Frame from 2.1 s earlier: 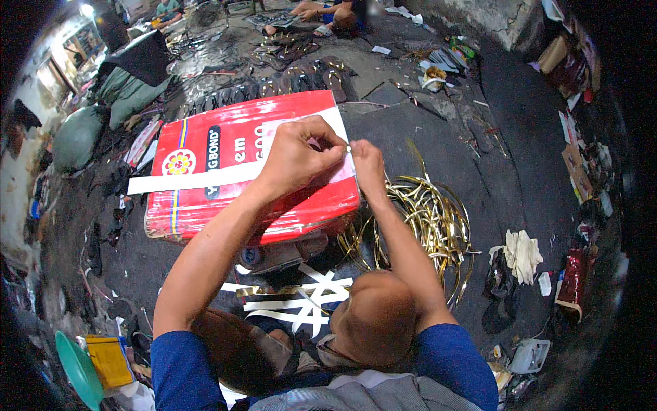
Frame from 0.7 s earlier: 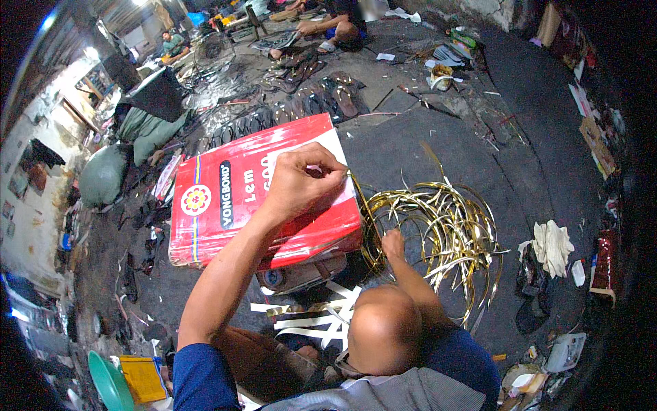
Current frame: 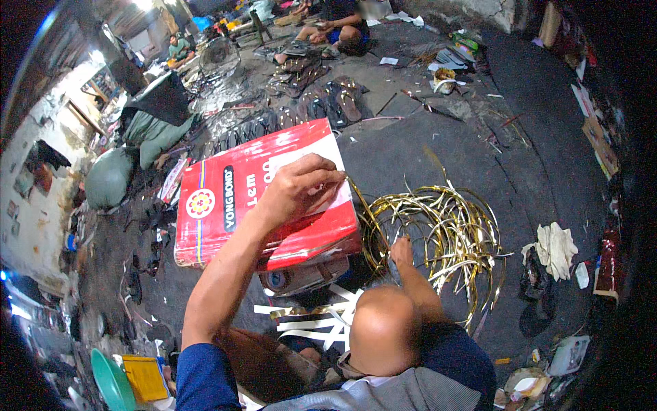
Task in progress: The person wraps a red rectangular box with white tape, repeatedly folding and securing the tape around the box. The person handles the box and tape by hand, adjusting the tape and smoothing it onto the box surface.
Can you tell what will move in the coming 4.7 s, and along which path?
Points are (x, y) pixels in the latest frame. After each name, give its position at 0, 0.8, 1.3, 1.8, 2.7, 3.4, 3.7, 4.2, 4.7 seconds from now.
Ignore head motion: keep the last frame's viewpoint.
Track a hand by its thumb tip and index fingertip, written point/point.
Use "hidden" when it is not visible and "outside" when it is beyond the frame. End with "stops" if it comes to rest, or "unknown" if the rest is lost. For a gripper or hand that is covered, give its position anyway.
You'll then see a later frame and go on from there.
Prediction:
white-backed gold tape strip: (365, 208) (443, 256) hidden hidden hidden hidden hidden hidden hidden
white-backed gold tape strip: hidden hidden (335, 308) (324, 323) (226, 204) (234, 207) (230, 203) (234, 206) (242, 211)
left hand: (333, 187)/(341, 177) (359, 204)/(361, 153) (367, 236)/(377, 211) (317, 286)/(317, 259) (299, 182)/(290, 150) (329, 184)/(325, 177) (328, 180)/(326, 177) (326, 174)/(326, 170) (347, 171)/(343, 172)
right hand: (395, 247)/(398, 247) (435, 247)/(438, 245) (377, 297)/(376, 293) (326, 306)/(312, 273) (330, 176)/(333, 160) (341, 184)/(338, 173) (345, 178)/(342, 165) (347, 163)/(357, 163) (363, 158)/(369, 171)

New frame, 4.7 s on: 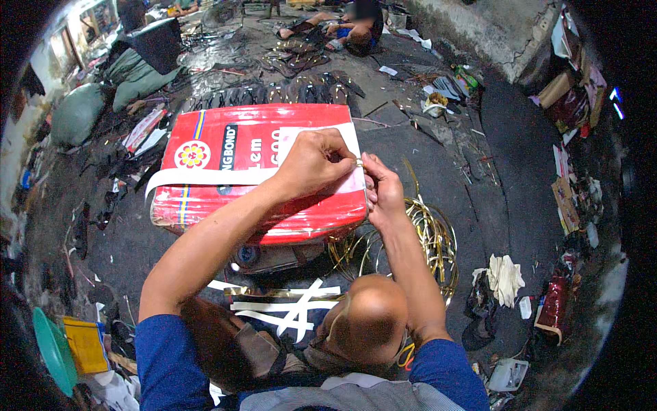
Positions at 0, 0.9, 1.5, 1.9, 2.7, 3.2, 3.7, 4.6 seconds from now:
white-backed gold tape strip: (231, 177) (227, 180) (334, 199) (340, 206) (406, 277) hidden hidden hidden
white-backed gold tape strip: (299, 306) (299, 306) (299, 306) (299, 306) (299, 306) (303, 301) (328, 303) (196, 180)
left hand: (351, 161)/(345, 161) (345, 161)/(342, 160) (344, 164)/(341, 163) (342, 167)/(348, 164) (362, 190)/(370, 171) (358, 204)/(367, 171) (362, 276)/(360, 223) (300, 166)/(299, 138)
right hand: (364, 153)/(367, 166) (348, 160)/(343, 169) (336, 226)/(336, 229) (343, 244)/(344, 243) (405, 253)/(407, 251) (364, 282)/(363, 278) (350, 276)/(349, 273) (328, 167)/(335, 151)

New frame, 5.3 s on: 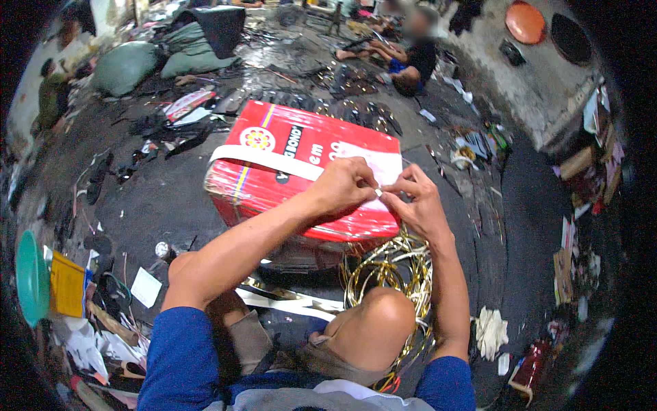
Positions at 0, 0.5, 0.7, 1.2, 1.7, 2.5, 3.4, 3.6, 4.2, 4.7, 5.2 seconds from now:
white-backed gold tape strip: (275, 161) (269, 160) (269, 160) (284, 168) (301, 171) (300, 174) (372, 229) (370, 227) (394, 295) hidden hidden
white-backed gold tape strip: hidden hidden hidden hidden hidden hidden hidden hidden hidden (284, 307) (315, 310)
left hand: (374, 194)/(373, 188) (372, 186)/(371, 184) (374, 186)/(373, 183) (394, 192)/(394, 191) (393, 190)/(389, 189) (388, 191)/(385, 190) (379, 199)/(395, 194) (372, 198)/(389, 192) (387, 224)/(400, 184) (397, 240)/(404, 220) (340, 297)/(339, 254)
right hand: (386, 198)/(388, 189) (386, 189)/(397, 188) (388, 187)/(400, 182) (405, 190)/(406, 199) (404, 159)/(403, 174) (361, 236)/(357, 240) (358, 269)/(363, 269) (360, 266)/(368, 267) (399, 285)/(404, 286) (328, 308)/(329, 307) (326, 291)/(327, 293)

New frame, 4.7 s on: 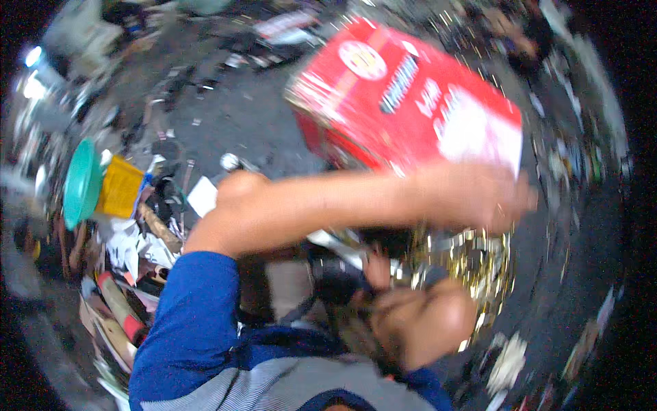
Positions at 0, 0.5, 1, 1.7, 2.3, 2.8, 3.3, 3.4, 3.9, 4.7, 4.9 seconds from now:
white-backed gold tape strip: (344, 250) (374, 267) (445, 151) (391, 93) (388, 77) (399, 86) (395, 95) (395, 98) (404, 103) (387, 100) (395, 103)
left hand: (494, 231)/(510, 211) (407, 266)/(424, 218) (326, 137)/(322, 135) (493, 160)/(492, 151) (494, 166)/(496, 159) (494, 160)/(489, 154) (505, 170)/(502, 163) (506, 175)/(504, 169) (505, 166)/(501, 164) (501, 166)/(497, 163) (501, 162)/(497, 161)
right hand: (386, 268)/(387, 267) (393, 251)/(393, 253) (560, 190)/(556, 194) (501, 164)/(506, 160) (508, 178)/(510, 165) (502, 167)/(509, 160) (516, 164)/(512, 181) (517, 173)/(512, 185) (519, 136)/(518, 150) (464, 187)/(456, 199) (457, 202)/(452, 208)

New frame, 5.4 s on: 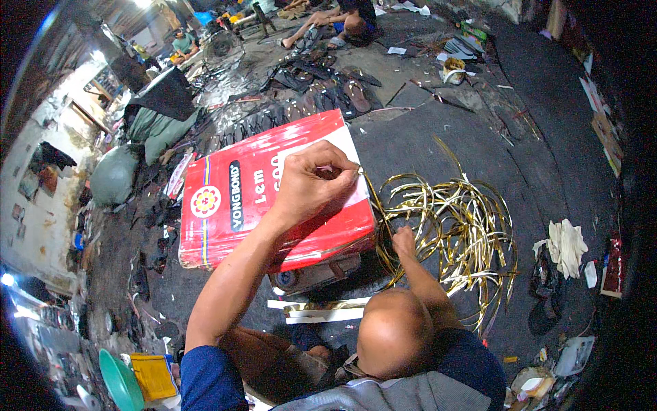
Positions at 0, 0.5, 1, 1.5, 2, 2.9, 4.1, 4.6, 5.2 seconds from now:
white-backed gold tape strip: (376, 203) (372, 202) (372, 208) (406, 267) (435, 253) hidden hidden hidden hidden
white-backed gold tape strip: (326, 316) (326, 316) (326, 316) (326, 316) (326, 316) (346, 311) outside (452, 353) (496, 78)
white-backed gold tape strip: (318, 305) (318, 305) (318, 305) (318, 305) (318, 305) hidden (323, 294) (329, 316) (322, 307)
left hand: (350, 171)/(348, 173) (343, 177)/(350, 170) (337, 186)/(344, 177) (338, 186)/(341, 176) (359, 214)/(359, 155) (326, 331)/(339, 314) (315, 298)/(312, 306) (302, 318)/(303, 316) (296, 310)/(297, 308)
right hand: (396, 232)/(398, 233) (397, 238)/(398, 240) (394, 240)/(399, 240) (413, 246)/(417, 246) (472, 275)/(475, 278) (380, 317)/(386, 318) (346, 349)/(357, 336) unknown

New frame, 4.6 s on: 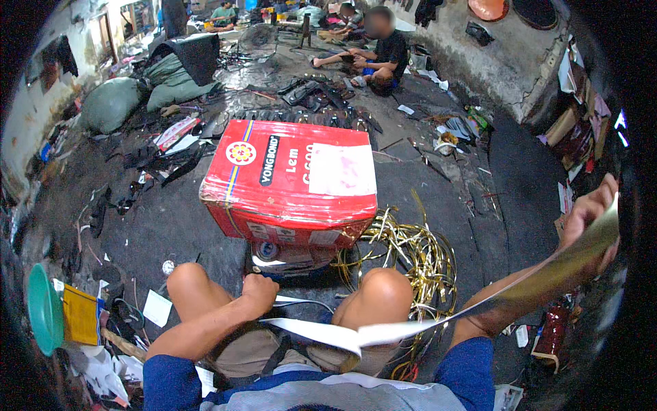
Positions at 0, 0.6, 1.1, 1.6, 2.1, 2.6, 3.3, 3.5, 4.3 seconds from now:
white-backed gold tape strip: (421, 327) (492, 154) (342, 197) (271, 174) (265, 165) (269, 162) (262, 162) (266, 162) (288, 169)
left hand: (269, 293)/(269, 292) (267, 283)/(266, 283) (355, 234)/(356, 214) (187, 159)/(186, 145) (356, 180)/(355, 170) (356, 182)/(356, 174) (356, 176)/(353, 174) (354, 174)/(350, 174) (366, 176)/(366, 175)

